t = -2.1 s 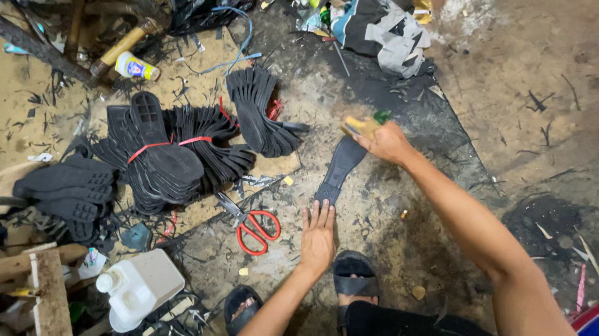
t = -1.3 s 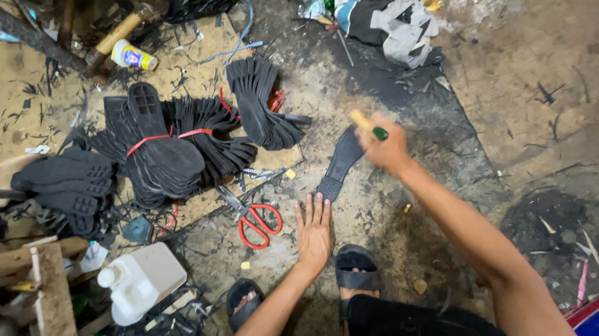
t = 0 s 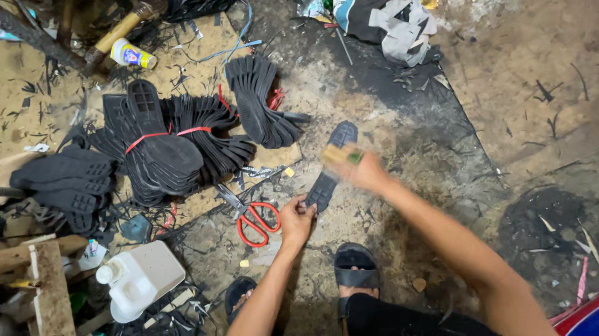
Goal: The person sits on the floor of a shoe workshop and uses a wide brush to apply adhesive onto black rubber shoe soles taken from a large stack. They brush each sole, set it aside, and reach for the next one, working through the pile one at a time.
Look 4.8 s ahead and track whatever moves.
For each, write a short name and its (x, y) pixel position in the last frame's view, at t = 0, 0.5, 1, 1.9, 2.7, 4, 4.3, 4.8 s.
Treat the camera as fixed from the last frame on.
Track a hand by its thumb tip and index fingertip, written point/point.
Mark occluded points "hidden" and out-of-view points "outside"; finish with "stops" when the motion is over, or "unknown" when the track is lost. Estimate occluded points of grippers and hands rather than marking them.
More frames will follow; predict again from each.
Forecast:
wide paintbrush with green-tipped handle: (341, 157) (371, 112) (404, 162) (379, 192) (399, 219) (322, 179) (340, 133) (326, 177)
black rubber shoe sole: (330, 170) (333, 165) (172, 128) (60, 185) stops
black rubber shoe sole: hidden hidden hidden hidden (246, 111) (343, 156) (337, 165) (344, 152)
left hand: (315, 207)/(307, 196) (315, 205)/(309, 194) (165, 178)/(151, 162) (266, 102)/(248, 96) (251, 71)/(226, 60) (331, 233)/(332, 208) stops
right hand: (332, 161)/(343, 158) (362, 129)/(368, 122) (375, 163)/(379, 161) (374, 199)/(377, 186) (379, 213)/(394, 193) (330, 163)/(328, 155) (336, 145)/(343, 144) (333, 160)/(346, 160)

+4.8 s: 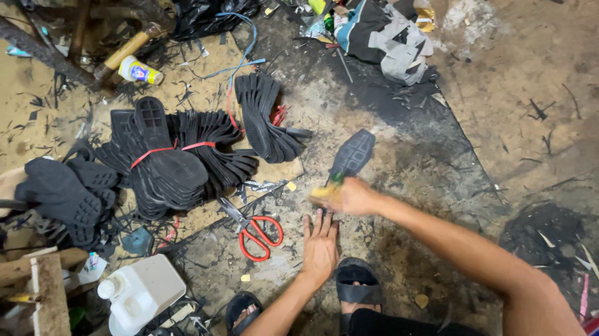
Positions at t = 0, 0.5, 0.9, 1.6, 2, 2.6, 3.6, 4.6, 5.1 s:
wide paintbrush with green-tipped handle: (327, 190) (352, 145) (421, 172) (352, 196) (348, 168) (383, 134) (452, 168) (454, 172) (342, 167)
black rubber shoe sole: (344, 166) (339, 181) (357, 154) (342, 178) (338, 182) (341, 184) (296, 153) (342, 168) (326, 194)
left hand: (333, 243)/(333, 221) (335, 236)/(334, 219) (361, 160)/(346, 144) (327, 232)/(322, 207) (329, 232)/(325, 212) (329, 229)/(327, 211) (297, 195)/(303, 170) (325, 209)/(336, 193) (309, 220)/(307, 208)
right hand: (334, 174)/(346, 174) (346, 157)/(356, 160) (396, 166)/(403, 162) (349, 193)/(349, 180) (352, 163)/(353, 159) (366, 151)/(374, 151) (427, 157)/(440, 147) (422, 160)/(433, 149) (336, 179)/(340, 168)

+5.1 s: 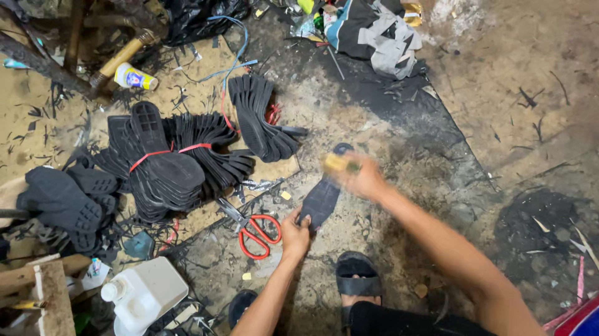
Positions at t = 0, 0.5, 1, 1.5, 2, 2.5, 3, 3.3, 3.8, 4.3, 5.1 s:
wide paintbrush with green-tipped handle: (339, 164) (400, 130) (377, 153) (322, 176) (353, 118) (334, 168) (379, 108) (409, 126) (328, 194) (378, 117) (398, 166)
black rubber shoe sole: (325, 191) (331, 193) (333, 163) (336, 160) (333, 172) (338, 163) (339, 165) (339, 163) (329, 169) (329, 178) (67, 183)
left hand: (309, 218)/(307, 206) (320, 206)/(321, 189) (327, 222)/(322, 201) (325, 229)/(321, 206) (326, 235)/(321, 210) (325, 234)/(321, 210) (327, 231)/(322, 208) (334, 209)/(324, 187) (312, 210)/(304, 203) (311, 208)/(309, 200) (203, 184)/(188, 176)
right hand: (333, 176)/(337, 165) (371, 133)/(377, 129) (353, 157)/(356, 145) (330, 167)/(330, 158) (336, 138)/(334, 128) (332, 167)/(335, 157) (361, 119)/(366, 115) (382, 132)/(390, 124) (326, 186)/(330, 172) (364, 130)/(373, 123) (370, 169)/(374, 168)

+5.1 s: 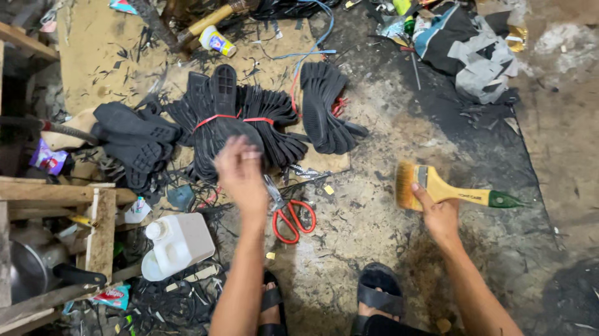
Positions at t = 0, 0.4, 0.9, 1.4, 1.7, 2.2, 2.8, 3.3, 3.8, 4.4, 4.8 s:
wide paintbrush with green-tipped handle: (446, 191) (437, 211) (433, 224) (455, 223) (412, 210) (359, 191) (413, 152) (367, 199) (461, 205) (389, 199) (372, 178)
black rubber shoe sole: hidden hidden (303, 112) (387, 126) (382, 181) (383, 176) (377, 188) (385, 177) (388, 191) (376, 174) (376, 175)
left hand: (251, 156)/(239, 144) (314, 81)/(297, 76) (313, 69)/(292, 68) (379, 141)/(351, 105) (365, 244)/(364, 218) (356, 250)/(360, 223) (356, 250)/(361, 223) (357, 248)/(361, 224) (409, 171)/(399, 153) (353, 236)/(354, 211) (349, 239)/(354, 218)
right hand: (415, 186)/(419, 187) (408, 205)/(411, 208) (406, 220)/(408, 222) (428, 212)/(432, 213) (390, 207)/(394, 201) (366, 188)/(383, 190) (385, 176)/(387, 173) (376, 186)/(378, 177) (435, 193)/(442, 194) (377, 195)/(380, 187) (373, 171)/(370, 163)

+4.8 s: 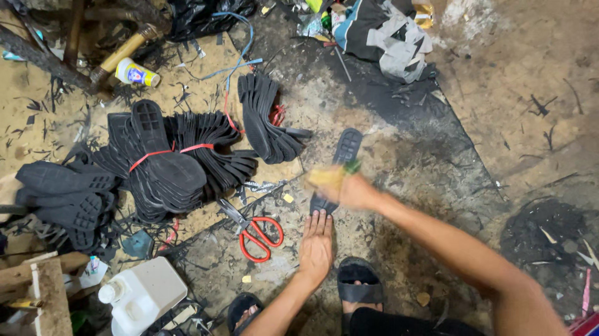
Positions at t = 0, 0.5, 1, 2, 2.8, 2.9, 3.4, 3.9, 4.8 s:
wide paintbrush with green-tipped handle: (332, 175) (348, 175) (369, 113) (439, 166) (457, 166) (461, 165) (446, 166) (373, 136) (359, 182)
black rubber shoe sole: (337, 169) (338, 172) (337, 174) (279, 137) (237, 101) (78, 125) (340, 174) (332, 190) (349, 167)
left hand: (327, 237)/(327, 215) (328, 238)/(328, 216) (328, 240)/(328, 216) (259, 149)/(252, 137) (221, 147)/(215, 128) (142, 166)/(111, 150) (325, 208)/(330, 192) (309, 217)/(306, 205) (333, 230)/(330, 210)
right hand: (332, 167)/(327, 160) (344, 170)/(339, 162) (348, 137)/(351, 127) (413, 160)/(426, 151) (433, 155)/(450, 145) (433, 153)/(448, 143) (420, 155)/(432, 146) (357, 156)/(364, 151) (358, 174)/(358, 169)

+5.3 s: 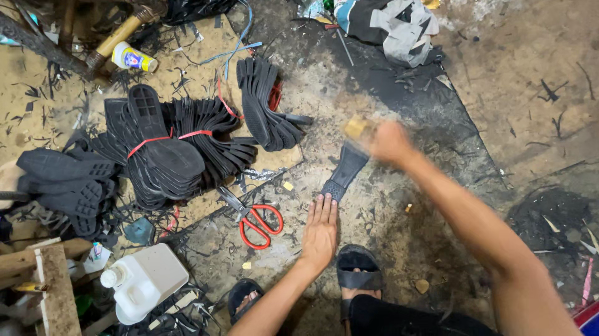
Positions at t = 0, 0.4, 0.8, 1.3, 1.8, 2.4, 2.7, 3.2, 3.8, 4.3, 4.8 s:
wide paintbrush with green-tipped handle: (358, 130) (384, 105) (348, 177) (402, 102) (429, 171) (419, 170) (415, 178) (406, 194) (431, 186) (352, 156) (355, 109)
black rubber shoe sole: (346, 168) (352, 161) (353, 160) (353, 162) (343, 141) (67, 162) stops
black rubber shoe sole: hidden hidden hidden hidden hidden hidden hidden (256, 109) (337, 99) (346, 164) (344, 164)
left hand: (333, 223)/(332, 200) (332, 226)/(332, 200) (328, 231)/(327, 205) (333, 224)/(329, 203) (314, 165)/(313, 157) (208, 166)/(189, 155) (263, 85)/(248, 84) (252, 66)/(233, 74) (332, 122)/(303, 94) (336, 231)/(334, 204) (333, 230)/(334, 202)
right hand: (351, 147)/(357, 143) (370, 108)/(371, 99) (346, 164)/(350, 156) (387, 120)/(396, 117) (402, 170)/(409, 161) (390, 168)/(394, 160) (387, 176)/(390, 170) (379, 192)/(381, 190) (402, 181)/(409, 174) (353, 168)/(356, 157) (350, 136)/(354, 136)

